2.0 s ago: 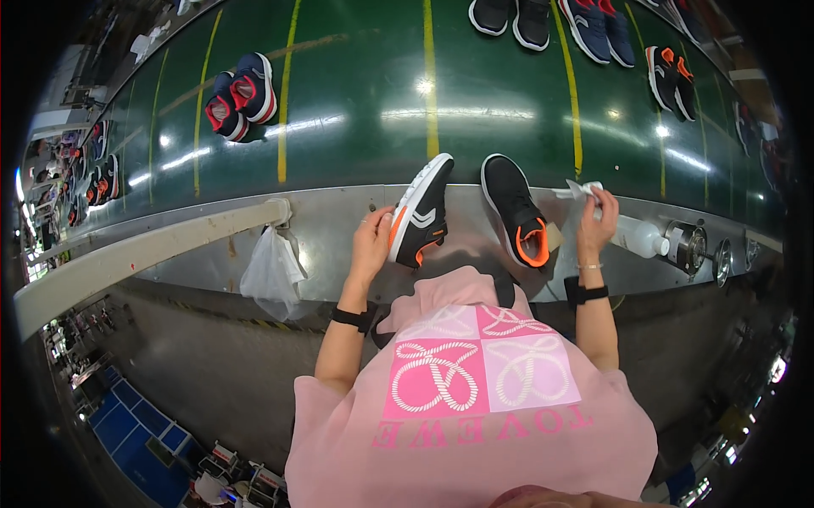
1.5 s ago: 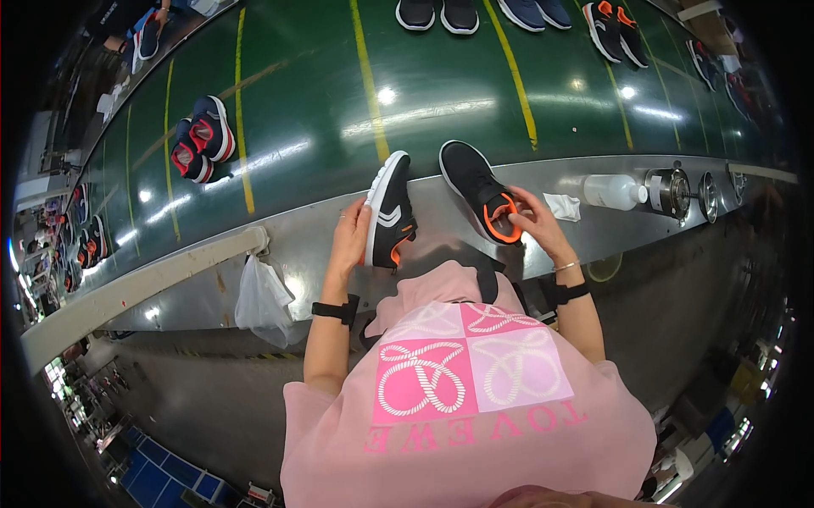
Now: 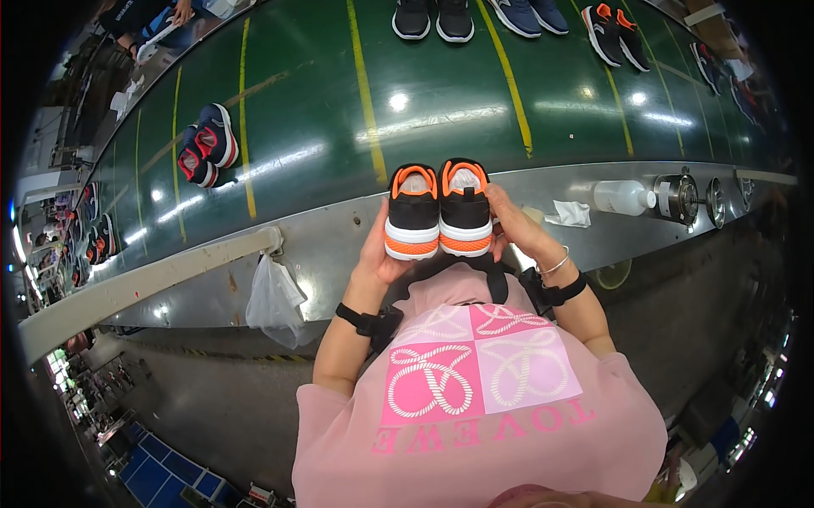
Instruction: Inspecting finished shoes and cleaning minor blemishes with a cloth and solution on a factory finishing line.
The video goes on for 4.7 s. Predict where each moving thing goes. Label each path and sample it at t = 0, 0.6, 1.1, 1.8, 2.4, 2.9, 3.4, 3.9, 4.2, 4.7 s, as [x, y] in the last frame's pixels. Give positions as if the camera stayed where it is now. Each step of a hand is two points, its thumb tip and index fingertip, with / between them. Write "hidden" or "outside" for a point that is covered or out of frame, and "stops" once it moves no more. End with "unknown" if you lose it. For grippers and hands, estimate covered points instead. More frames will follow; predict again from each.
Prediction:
black sneaker with orange lining: [413, 211] [418, 218] [455, 206] [450, 203] [410, 213] [403, 202] [303, 151] [245, 154] [224, 154] [224, 154]
black sneaker with orange lining: [464, 207] [470, 210] [481, 180] [480, 177] [441, 209] [444, 206] [344, 148] [279, 136] [253, 141] [253, 141]
black sneaker with orange lining: [454, 17] [454, 17] [454, 17] [454, 17] [454, 17] [454, 17] [454, 17] [454, 17] [454, 17] outside
black sneaker with orange lining: [411, 15] [411, 15] [411, 15] [411, 15] [411, 15] [411, 15] [411, 15] [411, 15] [411, 15] outside
left hand: [383, 200]/[419, 196] [383, 202]/[418, 199] [413, 203]/[427, 189] [406, 208]/[421, 186] [372, 229]/[373, 222] [424, 240]/[414, 202] [315, 176]/[303, 142] [279, 126]/[261, 115] [382, 52]/[367, 19] [416, 21]/outside
right hand: [492, 184]/[477, 201] [490, 195]/[474, 198] [496, 225]/[485, 226] [491, 227]/[476, 218] [458, 244]/[458, 205] [468, 216]/[462, 206] [469, 198]/[465, 195] [466, 205]/[468, 204] stops

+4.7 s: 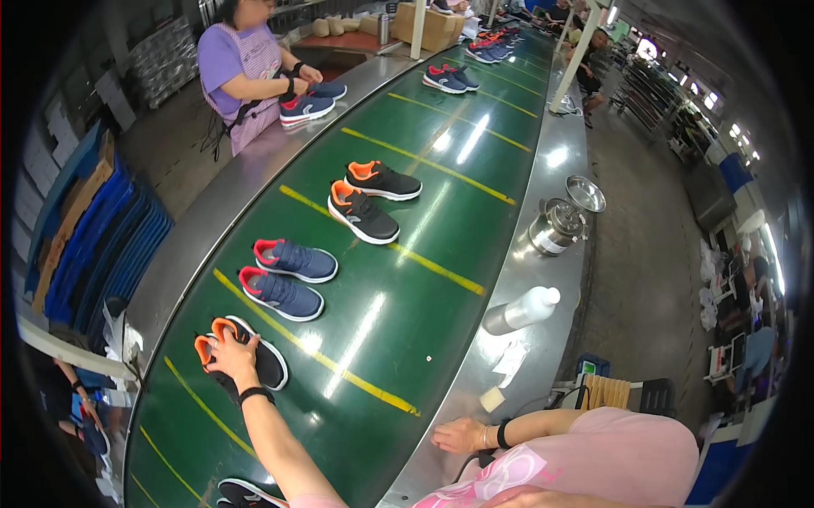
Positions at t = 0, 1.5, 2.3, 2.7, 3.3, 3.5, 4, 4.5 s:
black sneaker with orange lining: [254, 352] [403, 486] [415, 507] [422, 506] [424, 506] [425, 507] outside [422, 503]
black sneaker with orange lining: [225, 367] [388, 448] [433, 454] [444, 455] [446, 448] stops
left hand: [258, 343]/[226, 329] [411, 487]/[394, 482] outside/[406, 504] outside/[425, 500] outside/[431, 499] outside/[431, 499] outside/[430, 501] outside/[427, 495]
right hand: [440, 443]/[441, 441] [426, 459]/[409, 438] [460, 445]/[442, 452] [468, 458]/[448, 460] [473, 450]/[452, 454] stops

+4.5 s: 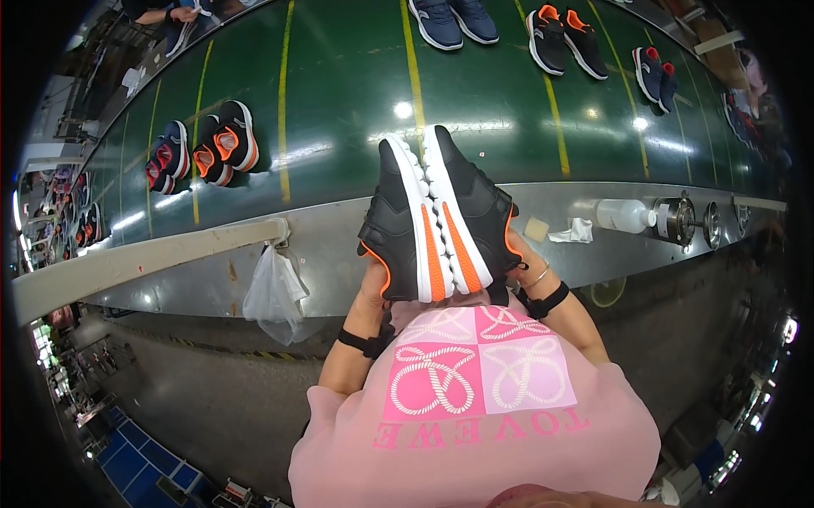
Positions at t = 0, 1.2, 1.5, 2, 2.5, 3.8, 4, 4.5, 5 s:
black sneaker with orange lining: [399, 222] [405, 218] [409, 218] [439, 217] [466, 217] [492, 226] [494, 225] [496, 227] [504, 227]
black sneaker with orange lining: [471, 211] [494, 202] [501, 204] [487, 209] hidden [448, 217] stops
small white cloth: [572, 232] [572, 232] [572, 232] [572, 232] [572, 232] [557, 212] [546, 199] [533, 190] [529, 171]
left hand: [397, 251]/[404, 228] [385, 239]/[372, 201] [384, 235]/[382, 201] unknown
right hand: [487, 231]/[468, 219] [513, 221]/[508, 180] [522, 224]/[514, 181] [510, 236]/[498, 195] [527, 239]/[524, 226] [561, 200]/[553, 200] [548, 193]/[543, 187] [530, 191]/[535, 179] [531, 180]/[532, 173]

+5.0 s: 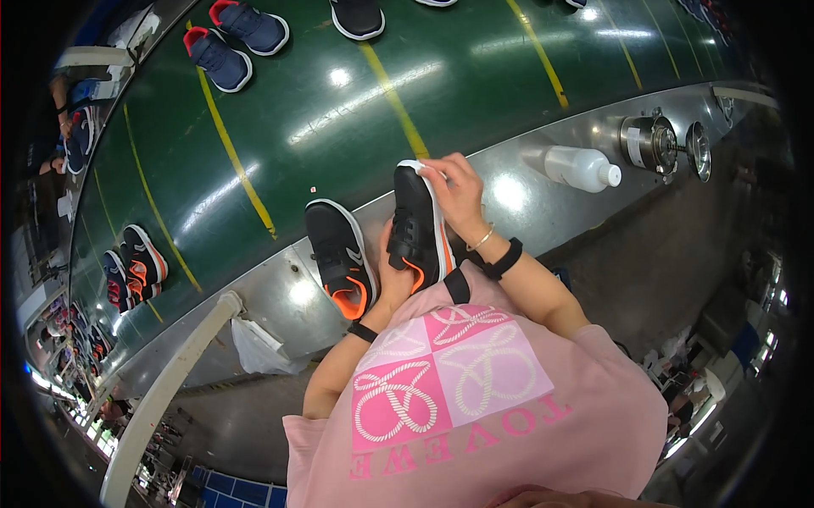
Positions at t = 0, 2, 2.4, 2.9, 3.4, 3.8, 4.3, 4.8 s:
black sneaker with orange lining: [421, 229] [408, 223] [400, 220] [398, 223] [403, 220] [413, 214] [426, 216] [427, 219]
small white cloth: [418, 168] [569, 193] [700, 162] [672, 142] [685, 144] [710, 133] [427, 171] [400, 165]
left hand: [412, 246]/[395, 219] [393, 235]/[385, 213] [387, 240]/[381, 218] [387, 245]/[383, 226] [396, 238]/[391, 220] [404, 233]/[397, 214] [413, 233]/[406, 212] [415, 235]/[408, 213]
right hand: [427, 174]/[426, 165] [567, 196]/[571, 190] [696, 159]/[699, 156] [672, 141]/[674, 141] [683, 141]/[685, 140] [707, 134]/[710, 129] [438, 164]/[437, 157] [422, 161]/[420, 156]

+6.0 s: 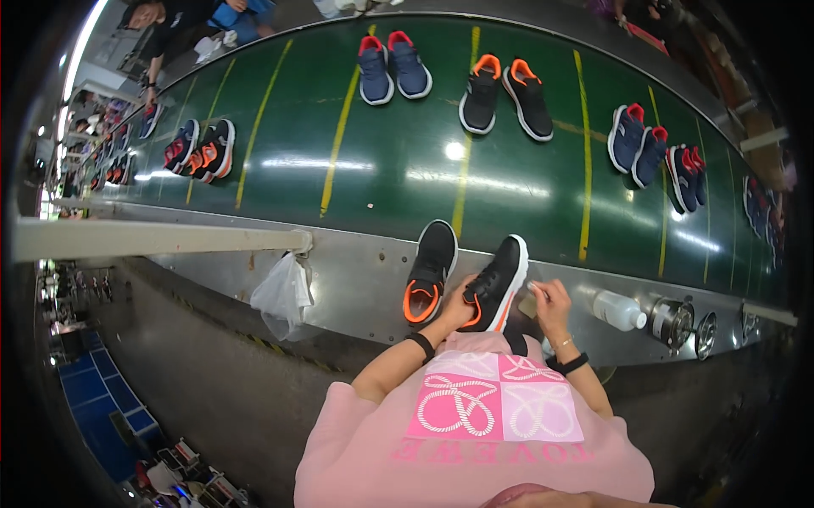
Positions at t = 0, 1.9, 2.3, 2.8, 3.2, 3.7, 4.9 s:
black sneaker with orange lining: [496, 286] [395, 257] [400, 255] [413, 263] [419, 269] [415, 269] [383, 262]
black sneaker with orange lining: [430, 272] [433, 251] [439, 252] [453, 256] [460, 249] [455, 247] [421, 255]
small white cloth: [533, 286] [562, 301] stops
left hand: [480, 297]/[480, 276] [365, 266]/[376, 247] [367, 266]/[375, 248] [385, 271]/[389, 250] [398, 283]/[388, 251] [397, 287]/[387, 249] [419, 281]/[405, 249]
right hand: [538, 288]/[538, 284] [462, 270]/[459, 257] [464, 272]/[456, 262] [469, 285]/[459, 275] [467, 299]/[461, 291] [457, 300]/[452, 289] [461, 274]/[456, 275]

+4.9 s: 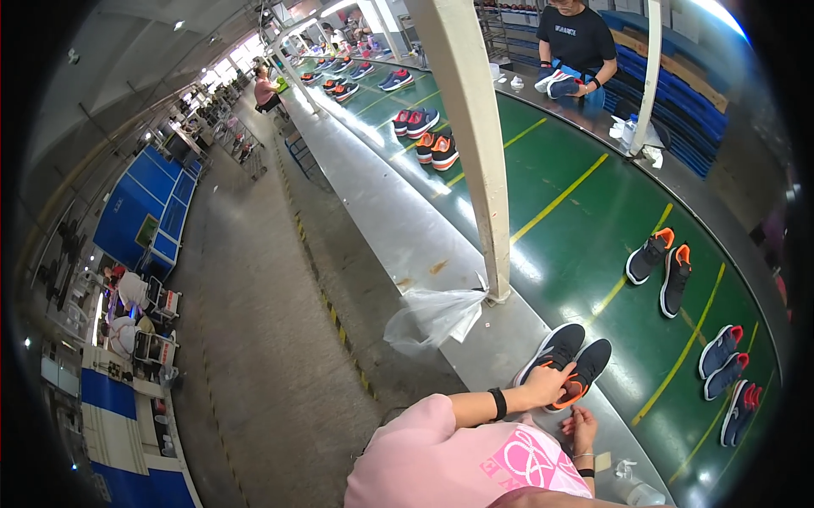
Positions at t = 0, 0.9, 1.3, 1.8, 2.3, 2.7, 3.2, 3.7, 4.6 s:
black sneaker with orange lining: [549, 358] [557, 256] [548, 246] stops
black sneaker with orange lining: [581, 373] [587, 267] [576, 262] stops
black sneaker with orange lining: [649, 257] [649, 257] [649, 257] [649, 257] [649, 257] [645, 243] [628, 349] [607, 435] [599, 431]
black sneaker with orange lining: [675, 279] [675, 279] [675, 279] [675, 279] [680, 260] [677, 264] [667, 320] [604, 393] [592, 414]
left hand: [562, 391]/[573, 361] [572, 298]/[577, 271] [548, 348]/[554, 324] [549, 368]/[554, 341] [547, 379]/[549, 348] [547, 381]/[547, 351] [552, 379]/[554, 349] [587, 382]/[594, 366] [553, 404]/[572, 383]
right hand: [578, 410]/[573, 408] [575, 412]/[570, 411] [574, 412]/[568, 410] [584, 397]/[577, 401] [660, 264]/[664, 244] [654, 248]/[652, 242] [622, 340]/[622, 337] [572, 436]/[571, 428] [584, 441]/[605, 429]

